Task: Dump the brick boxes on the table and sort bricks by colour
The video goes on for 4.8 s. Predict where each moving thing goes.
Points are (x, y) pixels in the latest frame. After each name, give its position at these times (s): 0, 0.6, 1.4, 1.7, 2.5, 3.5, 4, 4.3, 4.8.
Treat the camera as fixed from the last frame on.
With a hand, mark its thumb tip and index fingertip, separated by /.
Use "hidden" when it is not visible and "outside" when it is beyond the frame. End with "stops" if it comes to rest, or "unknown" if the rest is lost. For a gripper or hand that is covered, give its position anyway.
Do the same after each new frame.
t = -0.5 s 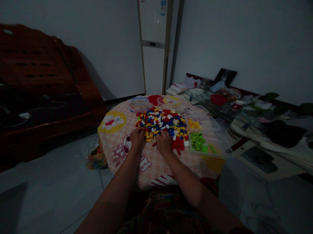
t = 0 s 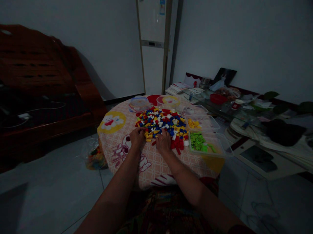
right hand: (157, 137)/(155, 136) (164, 133)/(161, 133) (158, 137)/(155, 137) (151, 138)/(150, 135) (157, 139)/(155, 140) (162, 137)/(159, 138) (148, 141)/(147, 141) (149, 142)/(148, 141) (152, 142)/(149, 141)

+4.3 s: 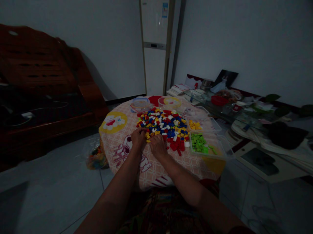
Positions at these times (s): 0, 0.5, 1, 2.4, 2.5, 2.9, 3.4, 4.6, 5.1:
right hand: (150, 142)/(149, 141) (153, 142)/(150, 141) (159, 138)/(158, 141) (153, 138)/(150, 132) (153, 138)/(151, 133) (153, 138)/(152, 137) (155, 135)/(154, 135) (173, 130)/(169, 130) (159, 136)/(157, 134)

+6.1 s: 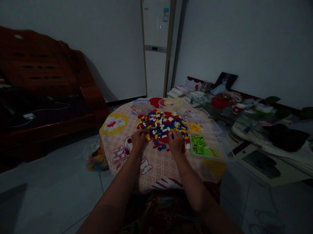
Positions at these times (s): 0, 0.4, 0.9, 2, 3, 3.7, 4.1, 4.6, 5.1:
yellow brick: (170, 133) (198, 126) hidden hidden hidden hidden hidden hidden hidden
yellow brick: (156, 137) (156, 137) (156, 137) hidden (155, 139) (156, 138) (188, 123) hidden hidden
right hand: (171, 134)/(169, 131) (194, 126)/(194, 121) (162, 137)/(159, 138) (155, 144)/(150, 139) (159, 143)/(155, 141) (157, 140)/(156, 140) (189, 126)/(189, 123) (170, 135)/(166, 134) (147, 142)/(145, 142)

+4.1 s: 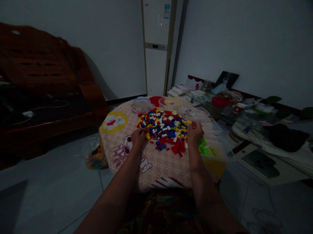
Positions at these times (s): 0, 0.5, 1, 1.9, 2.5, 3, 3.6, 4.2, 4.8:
yellow brick: (148, 137) (148, 137) (148, 137) (185, 127) hidden hidden hidden hidden hidden
yellow brick: hidden hidden hidden hidden (147, 135) (152, 137) (151, 139) (162, 135) (191, 124)
right hand: (190, 126)/(189, 122) (171, 135)/(167, 133) (148, 141)/(145, 140) (185, 129)/(184, 125) (169, 136)/(166, 132) (159, 140)/(155, 137) (152, 141)/(150, 141) (164, 138)/(161, 134) (190, 129)/(188, 123)

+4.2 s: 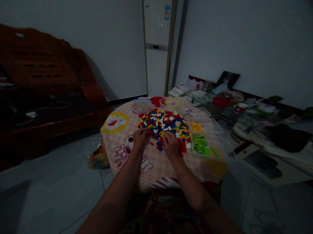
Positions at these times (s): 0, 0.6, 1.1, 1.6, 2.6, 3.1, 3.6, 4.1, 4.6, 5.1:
yellow brick: (163, 135) (192, 124) hidden hidden hidden hidden hidden hidden hidden hidden
right hand: (165, 138)/(162, 134) (190, 129)/(189, 123) (162, 134)/(160, 132) (162, 135)/(159, 134) (178, 130)/(176, 129) (183, 129)/(180, 126) (159, 140)/(159, 137) (160, 143)/(158, 137) (174, 149)/(172, 141) (160, 147)/(158, 141)

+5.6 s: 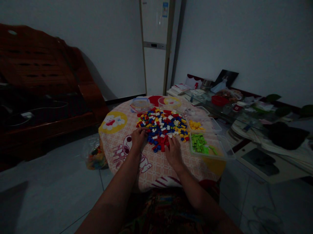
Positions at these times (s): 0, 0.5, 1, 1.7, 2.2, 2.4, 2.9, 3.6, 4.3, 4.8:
small yellow brick: hidden (174, 139) (171, 136) (180, 129) (186, 124) hidden hidden hidden hidden hidden
small yellow brick: hidden hidden hidden hidden hidden hidden (176, 132) (174, 137) (187, 126) hidden
right hand: (167, 145)/(167, 137) (154, 139)/(153, 134) (172, 138)/(168, 135) (174, 139)/(170, 138) (185, 130)/(184, 123) (189, 129)/(188, 121) (178, 138)/(174, 131) (175, 140)/(173, 136) (188, 129)/(186, 124) (176, 141)/(174, 135)

